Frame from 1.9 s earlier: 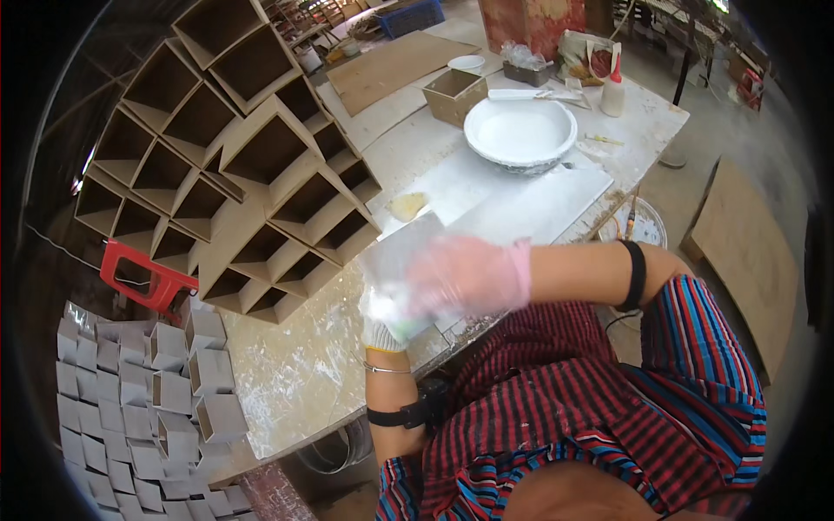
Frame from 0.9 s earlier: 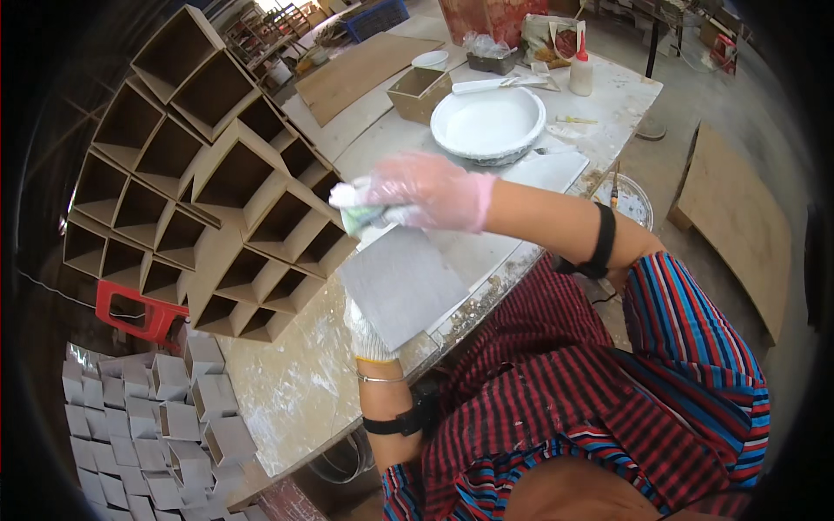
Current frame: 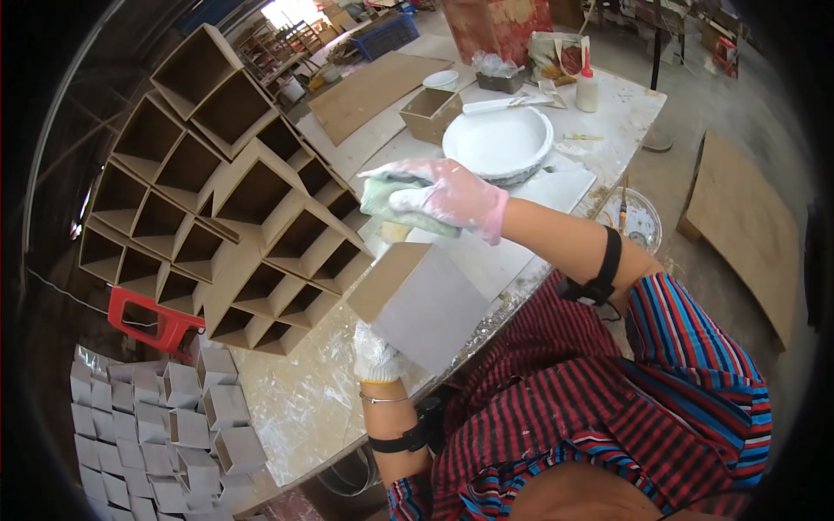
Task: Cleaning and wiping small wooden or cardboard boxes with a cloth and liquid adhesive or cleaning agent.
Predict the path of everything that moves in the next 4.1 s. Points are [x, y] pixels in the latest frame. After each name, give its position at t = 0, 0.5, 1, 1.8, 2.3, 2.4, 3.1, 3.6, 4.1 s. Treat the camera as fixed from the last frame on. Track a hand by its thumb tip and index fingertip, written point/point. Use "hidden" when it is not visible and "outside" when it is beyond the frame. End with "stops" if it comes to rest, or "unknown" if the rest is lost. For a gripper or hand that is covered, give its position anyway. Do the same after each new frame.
small box coated with white paint: [417, 302] [399, 291] [372, 269] [364, 273] [369, 278] [381, 277] [383, 275] [415, 297] [379, 301]
rolled green cloth: [401, 207] [391, 236] [404, 297] [404, 297] [421, 256] [409, 254] [393, 316] [351, 280] [445, 154]
left hand: [374, 295]/[382, 279] [388, 290]/[394, 270] [347, 287]/[357, 263] [365, 285]/[364, 261] [371, 276]/[376, 249] [359, 275]/[376, 248] [361, 302]/[387, 278] [385, 283]/[388, 263] [397, 301]/[369, 279]
right hand: [390, 207]/[367, 185] [399, 244]/[365, 211] [426, 302]/[394, 298] [422, 302]/[392, 291] [440, 259]/[406, 247] [426, 254]/[397, 249] [400, 310]/[377, 305] [367, 292]/[356, 287] [451, 160]/[429, 139]

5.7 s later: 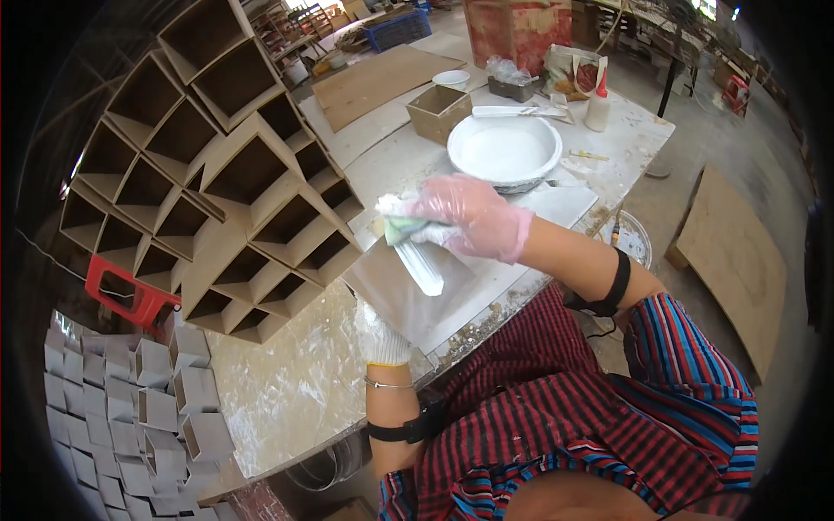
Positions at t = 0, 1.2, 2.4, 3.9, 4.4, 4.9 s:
small box coated with white paint: [409, 283] [416, 302] [386, 293] [424, 296] [431, 298] [418, 298]
rolled green cloth: [409, 225] [369, 287] [431, 326] [368, 224] [366, 218] [387, 244]
left hand: [398, 283]/[384, 259] [369, 283]/[383, 264] [336, 281]/[360, 263] [390, 288]/[397, 272] [388, 286]/[404, 269] [365, 276]/[390, 261]
right hand: [432, 246]/[397, 236] [394, 297]/[349, 282] [446, 329]/[405, 313] [376, 242]/[345, 219] [374, 229]/[345, 210] [400, 254]/[362, 233]

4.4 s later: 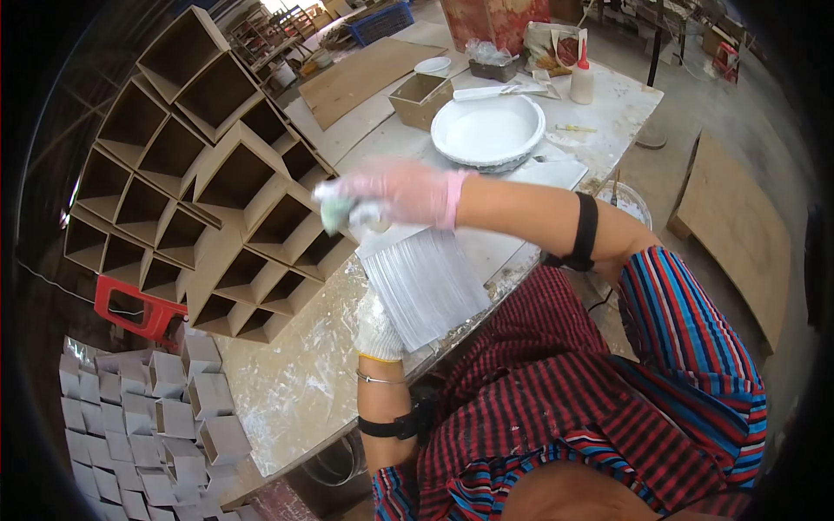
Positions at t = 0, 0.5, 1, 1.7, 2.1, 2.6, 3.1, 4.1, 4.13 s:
small box coated with white paint: [424, 285] [410, 287] [414, 295] [363, 282] [351, 299] [348, 280] [356, 283] [370, 275] [377, 279]
rolled green cloth: [344, 212] [367, 236] [336, 264] [446, 203] [441, 229] [392, 323] [390, 289] [379, 327] [366, 303]
left hand: [378, 277]/[394, 259] [355, 269]/[380, 253] [364, 292]/[382, 276] [353, 285]/[346, 265] [368, 286]/[341, 268] [324, 301]/[335, 267] [356, 296]/[357, 265] [374, 297]/[368, 266] [363, 294]/[368, 266]
right hand: [353, 222]/[322, 207] [381, 244]/[341, 227] [357, 280]/[323, 275] [450, 187]/[435, 157] [444, 224]/[424, 191] [419, 327]/[367, 316] [411, 292]/[371, 277] [391, 311]/[357, 321] [384, 297]/[349, 303]

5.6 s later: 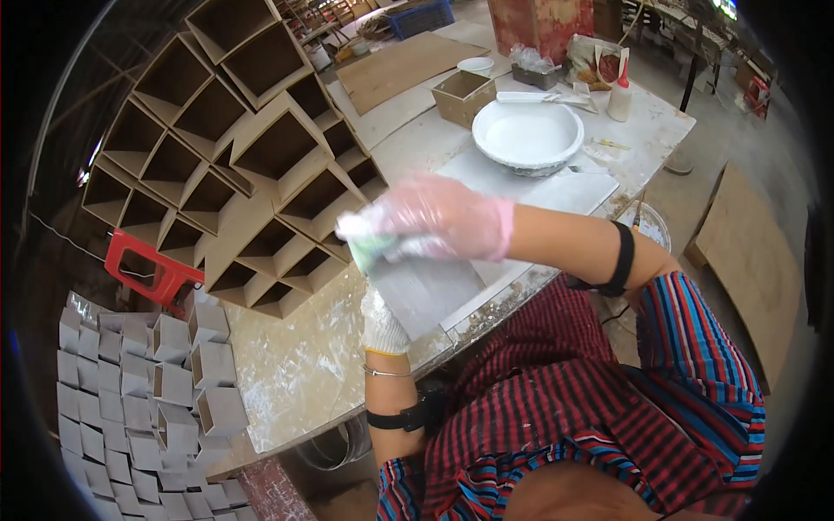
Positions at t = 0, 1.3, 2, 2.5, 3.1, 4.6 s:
small box coated with white paint: [424, 280] [389, 274] [384, 271] [412, 270] [433, 282] [365, 286]
rolled green cloth: [375, 246] [430, 282] [460, 264] [416, 281] [402, 215] [467, 213]
left hand: [381, 270]/[397, 250] [341, 270]/[368, 245] [358, 265]/[375, 245] [410, 272]/[403, 252] [382, 259]/[406, 244] [332, 289]/[341, 258]
right hand: [389, 257]/[369, 252] [442, 285]/[401, 274] [479, 284]/[441, 253] [438, 275]/[399, 277] [409, 252]/[376, 220] [481, 179]/[447, 173]

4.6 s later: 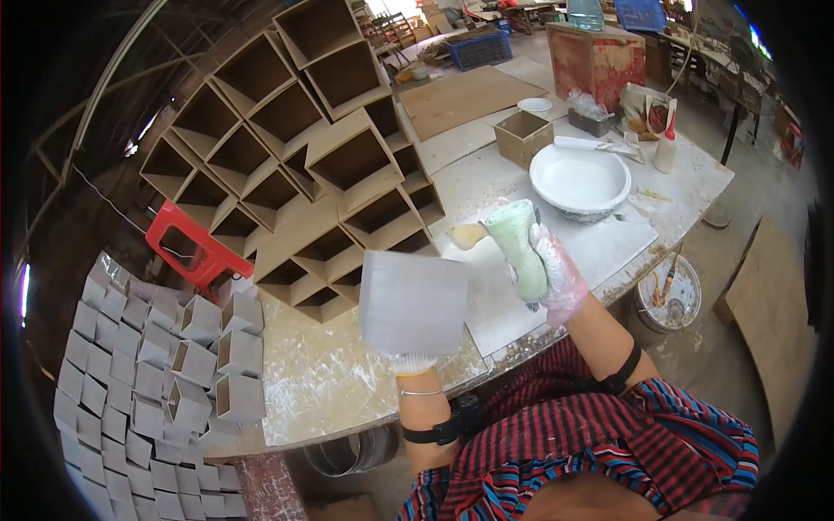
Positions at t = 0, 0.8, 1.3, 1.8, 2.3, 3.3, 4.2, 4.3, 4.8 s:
small box coated with white paint: [413, 303] [398, 321] [449, 333] [454, 339] [467, 344] [469, 360] [398, 345] [345, 357] [283, 391]
rolled green cloth: [520, 247] [506, 261] [391, 326] [386, 322] [404, 244] [388, 322] [439, 239] [456, 255] [475, 304]
left hand: [381, 301]/[394, 274] [384, 319]/[388, 285] [441, 310]/[432, 285] [455, 327]/[445, 300] [468, 351]/[458, 320] [464, 391]/[466, 353] [412, 374]/[400, 337] [357, 378]/[338, 351] [269, 392]/[266, 371]
right hand: [536, 218]/[505, 208] [513, 243]/[487, 216] [420, 312]/[384, 311] [411, 308]/[361, 304] [418, 262]/[380, 247] [406, 318]/[358, 292] [448, 250]/[416, 210] [469, 258]/[439, 219] [477, 302]/[461, 278]

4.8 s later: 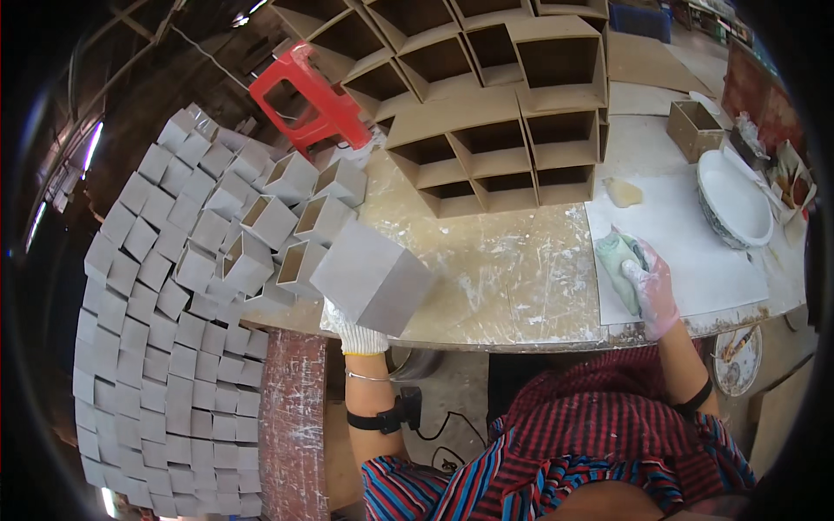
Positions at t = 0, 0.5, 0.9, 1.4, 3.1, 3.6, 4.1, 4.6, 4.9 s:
small box coated with white paint: [371, 279] [442, 279] [418, 284] [349, 255] [321, 156] stops
rolled green cloth: [620, 267] [487, 238] [569, 277] [602, 272] [627, 248] [665, 263] [681, 231] [660, 206] [680, 229]
left hand: [355, 276]/[359, 251] [453, 276]/[437, 246] [431, 277]/[410, 247] [309, 254]/[324, 230] [293, 132]/[288, 128] [323, 171]/[320, 164] [448, 141]/[416, 127] [589, 70]/[540, 49] [594, 51]/[543, 72]
right hand: [625, 266]/[617, 234] [507, 262]/[486, 212] [585, 290]/[558, 244] [610, 273]/[599, 244] [618, 219]/[619, 211] [678, 244]/[669, 224] [683, 237]/[687, 211] [665, 220]/[665, 196] [624, 199]/[616, 183]

